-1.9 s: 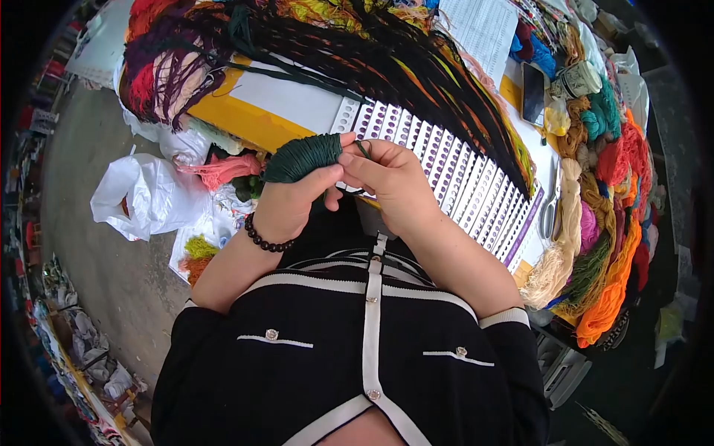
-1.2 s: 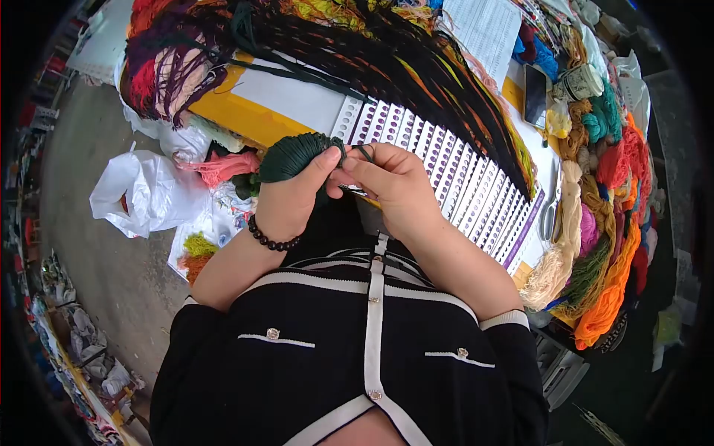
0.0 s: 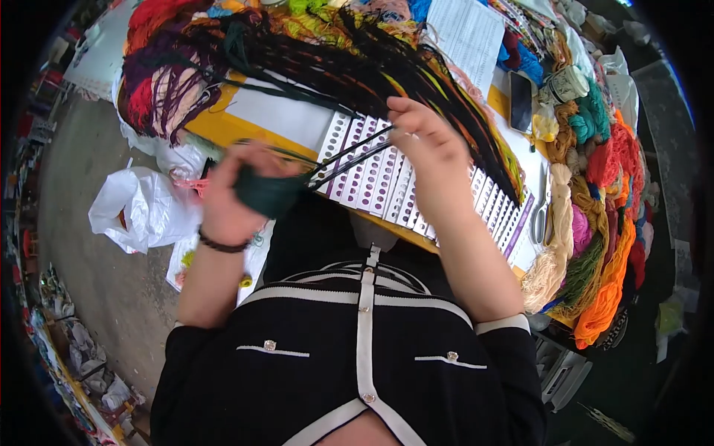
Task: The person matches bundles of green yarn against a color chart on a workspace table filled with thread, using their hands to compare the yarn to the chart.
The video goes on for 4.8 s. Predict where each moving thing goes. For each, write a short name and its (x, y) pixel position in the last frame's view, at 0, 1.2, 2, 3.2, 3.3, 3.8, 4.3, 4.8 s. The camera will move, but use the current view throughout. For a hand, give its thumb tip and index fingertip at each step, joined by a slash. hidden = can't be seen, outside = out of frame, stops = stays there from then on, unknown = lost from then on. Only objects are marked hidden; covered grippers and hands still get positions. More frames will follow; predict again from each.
dark green yarn bundle: (268, 192) (317, 131) (324, 99) (213, 106) (252, 126) (300, 155) (291, 162) (286, 160)
thin bunch of green strands: (351, 156) (442, 198) (451, 195) (301, 94) (295, 92) (295, 92) hidden hidden
thin bunch of green strands: hidden hidden hidden hidden hidden hidden (341, 157) (359, 146)
left hand: (239, 163)/(248, 160) (350, 100)/(356, 107) (366, 110)/(364, 101) (212, 63)/(223, 61) (260, 117)/(273, 106) (331, 172)/(349, 145) (334, 166)/(347, 160) (317, 163)/(335, 148)
right hand: (407, 133)/(405, 129) (383, 123)/(381, 130) (387, 120)/(385, 124) (387, 125)/(383, 123) (371, 130)/(370, 128) (347, 163)/(337, 167) (354, 172)/(345, 168) (382, 148)/(372, 144)

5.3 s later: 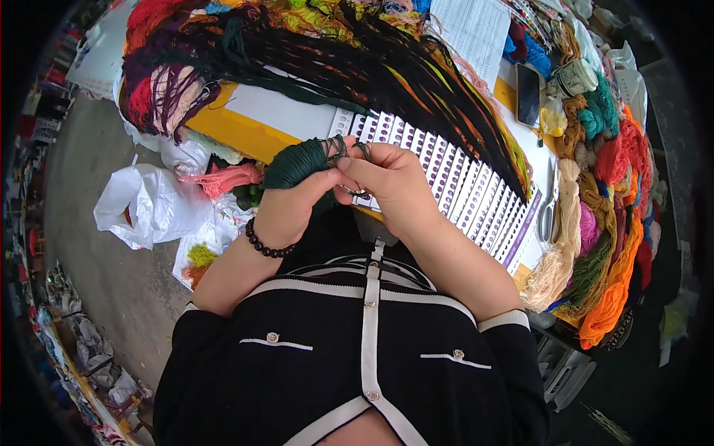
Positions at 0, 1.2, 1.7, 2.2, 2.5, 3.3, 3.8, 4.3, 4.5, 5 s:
dark green yarn bundle: (297, 163) (290, 168) (232, 179) (186, 201) (287, 137) (338, 100) (346, 97) (286, 121) (224, 102) (292, 144)
thin bunch of green strands: (363, 149) (353, 155) (411, 148) (545, 198) (514, 173) (503, 161) (492, 157) (346, 87) (321, 78) (305, 74)
left hand: (332, 173)/(349, 146) (322, 174)/(342, 155) (171, 149)/(172, 122) (134, 176)/(133, 167) (311, 101)/(330, 100) (388, 117)/(386, 112) (394, 112)/(395, 102) (300, 61)/(309, 58) (207, 37)/(209, 29) (322, 164)/(338, 130)
right hand: (344, 166)/(344, 173) (340, 170)/(337, 176) (565, 116)/(550, 99) (648, 185)/(645, 178) (416, 130)/(414, 130) (397, 118)/(396, 128) (415, 116)/(410, 111) (404, 118)/(400, 118) (405, 119)/(401, 118) (343, 145)/(313, 168)

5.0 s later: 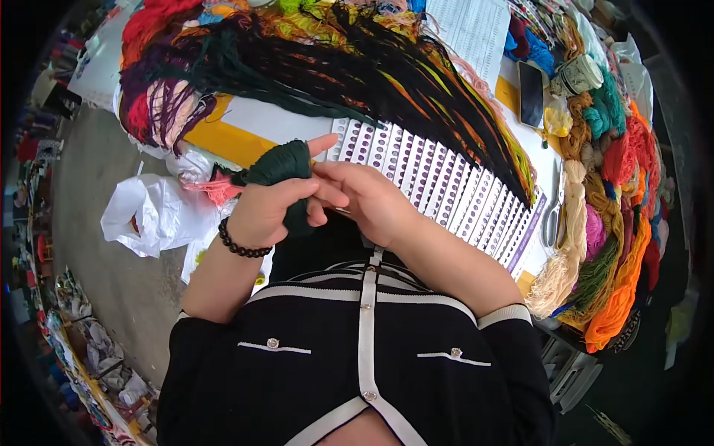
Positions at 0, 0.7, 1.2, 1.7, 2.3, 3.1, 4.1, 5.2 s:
dark green yarn bundle: (281, 164) (280, 186) (290, 188) (287, 188) (286, 188) (275, 193) (222, 196) (349, 113)
thin bunch of green strands: hidden (322, 180) (337, 177) (337, 178) (336, 185) (327, 189) (377, 197) (508, 187)
left hand: (311, 185)/(328, 146) (317, 200)/(337, 173) (326, 209)/(343, 170) (321, 202)/(342, 172) (321, 203)/(341, 172) (313, 191)/(324, 190) (145, 168)/(147, 161) (394, 118)/(393, 119)
right hand: (331, 164)/(303, 188) (334, 198)/(324, 196) (328, 195)/(328, 203) (338, 188)/(329, 191) (334, 200)/(328, 200) (329, 197)/(326, 199) (620, 200)/(612, 179) (410, 132)/(407, 146)

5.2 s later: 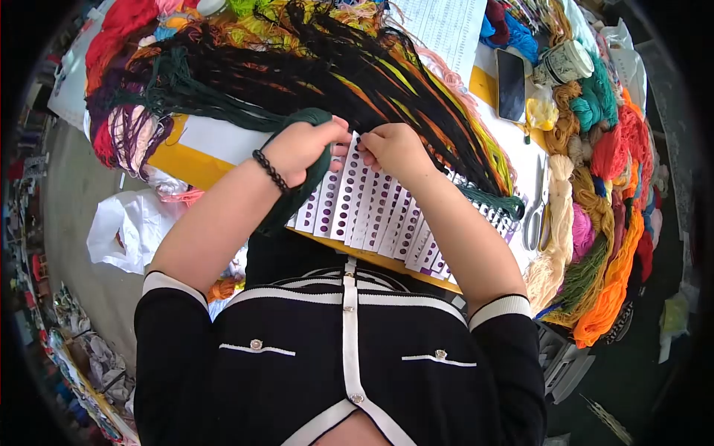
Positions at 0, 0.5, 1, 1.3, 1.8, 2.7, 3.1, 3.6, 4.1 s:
dark green yarn bundle: (297, 128) (302, 124) (304, 124) (279, 123) (218, 154) (242, 207) (235, 208) (250, 220) (253, 216)
thin bunch of green strands: (480, 197) (476, 194) (465, 192) (349, 135) (281, 119) (234, 137) hidden hidden hidden
thin bunch of green strands: hidden hidden hidden hidden hidden (280, 206) (290, 205) (304, 207) (306, 206)
left hand: (346, 129)/(347, 129) (351, 141)/(348, 127) (357, 134)/(361, 120) (317, 104)/(330, 105) (216, 115)/(234, 100) (274, 216)/(297, 186) (270, 216)/(287, 184) (291, 231)/(304, 192) (289, 223)/(307, 188)
right hand: (368, 141)/(366, 155) (367, 141)/(365, 151) (384, 139)/(379, 133) (374, 136)/(372, 137) (361, 147)/(361, 144) (298, 213)/(290, 207) (312, 200)/(297, 195) (293, 219)/(288, 219) (297, 215)/(295, 218)

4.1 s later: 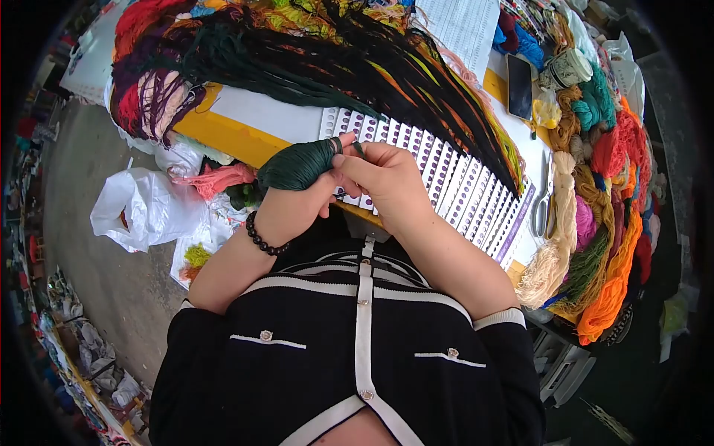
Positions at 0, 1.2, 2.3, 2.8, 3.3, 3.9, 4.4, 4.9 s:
dark green yarn bundle: (297, 164) (248, 149) (347, 96) (351, 102) (241, 104) (324, 154) (322, 167) (307, 164)
thin bunch of green strands: (358, 148) (553, 190) (497, 166) (498, 168) (329, 86) (322, 83) hidden hidden
left hand: (333, 173)/(351, 143) (260, 110)/(277, 103) (391, 115)/(390, 106) (393, 112)/(398, 107) (238, 46)/(242, 38) (363, 178)/(378, 144) (366, 187)/(378, 154) (343, 181)/(362, 154)
right hand: (343, 162)/(340, 166) (480, 138)/(478, 135) (414, 126)/(409, 126) (417, 122)/(412, 120) (412, 126)/(409, 125) (369, 169)/(358, 171) (365, 183)/(354, 179) (374, 175)/(366, 168)

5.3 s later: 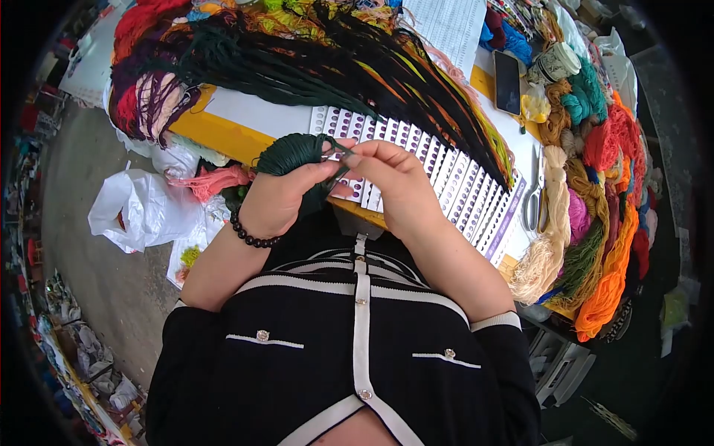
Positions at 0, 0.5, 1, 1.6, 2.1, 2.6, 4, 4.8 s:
dark green yarn bundle: (292, 155) (300, 160) (299, 155) (285, 160) (222, 191) (210, 192) (359, 92) (363, 113)
thin bunch of green strands: (341, 151) (354, 148) (360, 147) (355, 151) (424, 190) (552, 215) (495, 178) (493, 182)
left hand: (327, 165)/(346, 142) (338, 174)/(353, 139) (325, 170)/(349, 148) (326, 157)/(343, 150) (137, 154)/(139, 148) (156, 149)/(163, 139) (399, 107)/(397, 98) (405, 125)/(412, 111)
right hand: (354, 160)/(346, 156) (341, 161)/(337, 163) (345, 161)/(339, 157) (342, 166)/(336, 164) (598, 183)/(591, 171) (611, 171)/(609, 167) (410, 123)/(408, 124) (423, 119)/(418, 117)

